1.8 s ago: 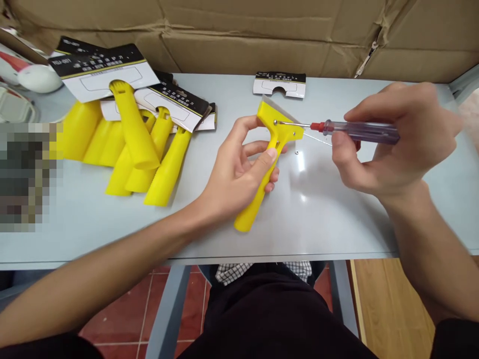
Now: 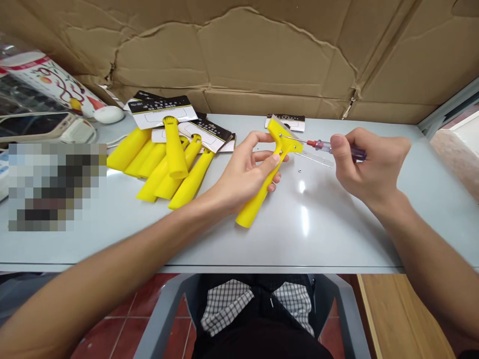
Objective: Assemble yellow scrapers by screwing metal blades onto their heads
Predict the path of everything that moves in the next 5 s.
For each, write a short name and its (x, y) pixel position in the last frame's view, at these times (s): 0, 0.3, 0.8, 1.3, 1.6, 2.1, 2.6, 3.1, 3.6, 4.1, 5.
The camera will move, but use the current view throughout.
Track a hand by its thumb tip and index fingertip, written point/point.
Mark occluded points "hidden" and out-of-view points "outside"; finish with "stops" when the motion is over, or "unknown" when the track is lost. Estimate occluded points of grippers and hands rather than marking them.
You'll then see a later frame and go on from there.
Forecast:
screwdriver with clear purple handle: (328, 147) (324, 151) (319, 154) (321, 151) (323, 153) (325, 148) (323, 151) (320, 148) (325, 148) stops
right hand: (331, 138)/(339, 157) (320, 153)/(320, 154) (316, 157)/(313, 154) (322, 144)/(320, 149) (319, 150)/(328, 155) (322, 143)/(322, 153) (325, 145)/(327, 156) (320, 148)/(325, 155) (324, 145)/(334, 153) (324, 148)/(337, 152) (332, 145)/(325, 141)

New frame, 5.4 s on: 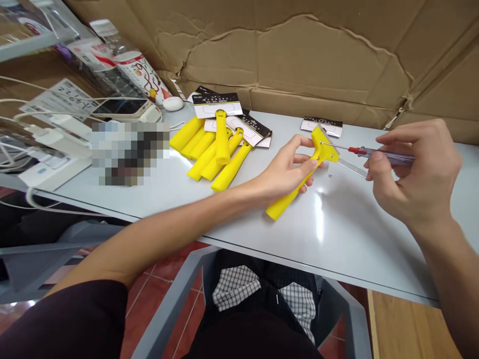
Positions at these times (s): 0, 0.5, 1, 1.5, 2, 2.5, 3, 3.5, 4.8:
screwdriver with clear purple handle: (370, 153) (372, 152) (371, 155) (366, 160) (365, 164) (357, 165) (367, 151) (357, 165) (364, 162)
right hand: (373, 158)/(376, 142) (363, 163)/(373, 156) (366, 157)/(374, 150) (368, 154)/(372, 162) (356, 166)/(371, 162) (351, 166)/(350, 161) (364, 160)/(355, 148) (356, 169)/(345, 161) (358, 164)/(362, 166)

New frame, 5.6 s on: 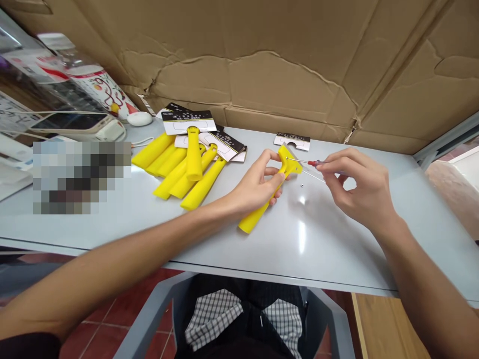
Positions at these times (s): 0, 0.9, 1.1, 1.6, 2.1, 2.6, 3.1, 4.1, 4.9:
right hand: (325, 171)/(318, 173) (327, 170)/(328, 170) (320, 169)/(328, 173) (326, 167)/(333, 172) (327, 171)/(322, 173) (328, 173)/(326, 171) (325, 175)/(327, 168) (322, 170)/(325, 173) (328, 167)/(333, 170)

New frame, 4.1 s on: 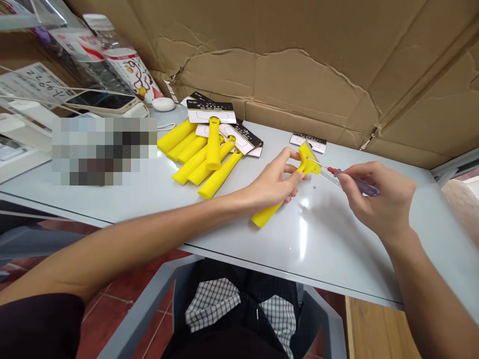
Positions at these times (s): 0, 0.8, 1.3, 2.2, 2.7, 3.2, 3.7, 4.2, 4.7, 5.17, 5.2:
screwdriver with clear purple handle: (345, 177) (350, 173) (348, 171) (348, 171) (345, 172) (351, 176) (351, 176) (349, 166) (349, 169) stops
right hand: (341, 174)/(344, 178) (347, 171)/(352, 175) (346, 173)/(346, 177) (344, 176)/(345, 180) (343, 176)/(342, 180) (350, 176)/(363, 180) (355, 165)/(368, 183) (350, 174)/(344, 174) (349, 175)/(347, 165) (345, 176)/(349, 172) (345, 176)/(349, 173)

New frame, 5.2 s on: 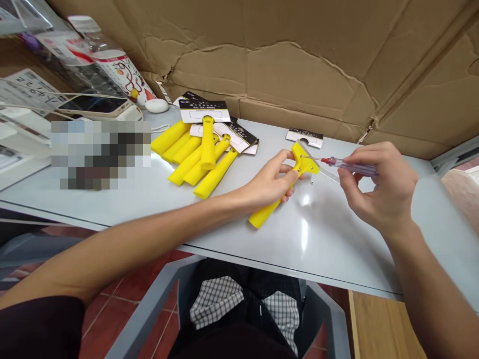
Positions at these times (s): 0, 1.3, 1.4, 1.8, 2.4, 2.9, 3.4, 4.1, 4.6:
right hand: (340, 169)/(343, 166) (342, 165)/(347, 163) (341, 169)/(347, 161) (348, 161)/(360, 183) (341, 168)/(339, 171) (340, 166)/(346, 169) (340, 166)/(348, 164) (350, 162)/(346, 163) (332, 168)/(334, 167)

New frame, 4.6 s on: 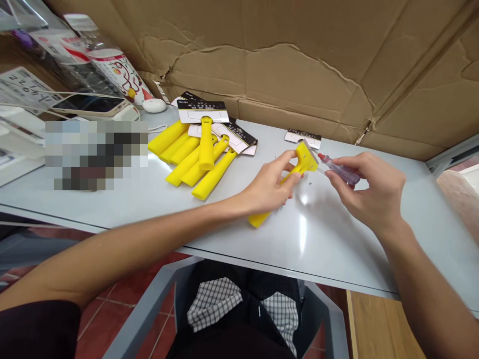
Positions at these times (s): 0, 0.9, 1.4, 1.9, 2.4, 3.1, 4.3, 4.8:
yellow scraper: (287, 183) (286, 186) (289, 180) (285, 179) (284, 181) (283, 182) (282, 180) (281, 175)
screwdriver with clear purple handle: (333, 167) (323, 169) (337, 158) (334, 166) (334, 166) (335, 166) (335, 174) (339, 171)
left hand: (302, 174)/(306, 162) (302, 178)/(306, 167) (304, 167)/(308, 156) (299, 167)/(302, 156) (299, 167)/(302, 156) (299, 167)/(301, 157) (299, 171)/(301, 159) (295, 163)/(296, 152)
right hand: (330, 170)/(332, 168) (325, 180)/(315, 164) (330, 164)/(337, 143) (335, 167)/(329, 166) (336, 169)/(328, 168) (339, 169)/(329, 168) (330, 175)/(324, 175) (336, 172)/(329, 172)

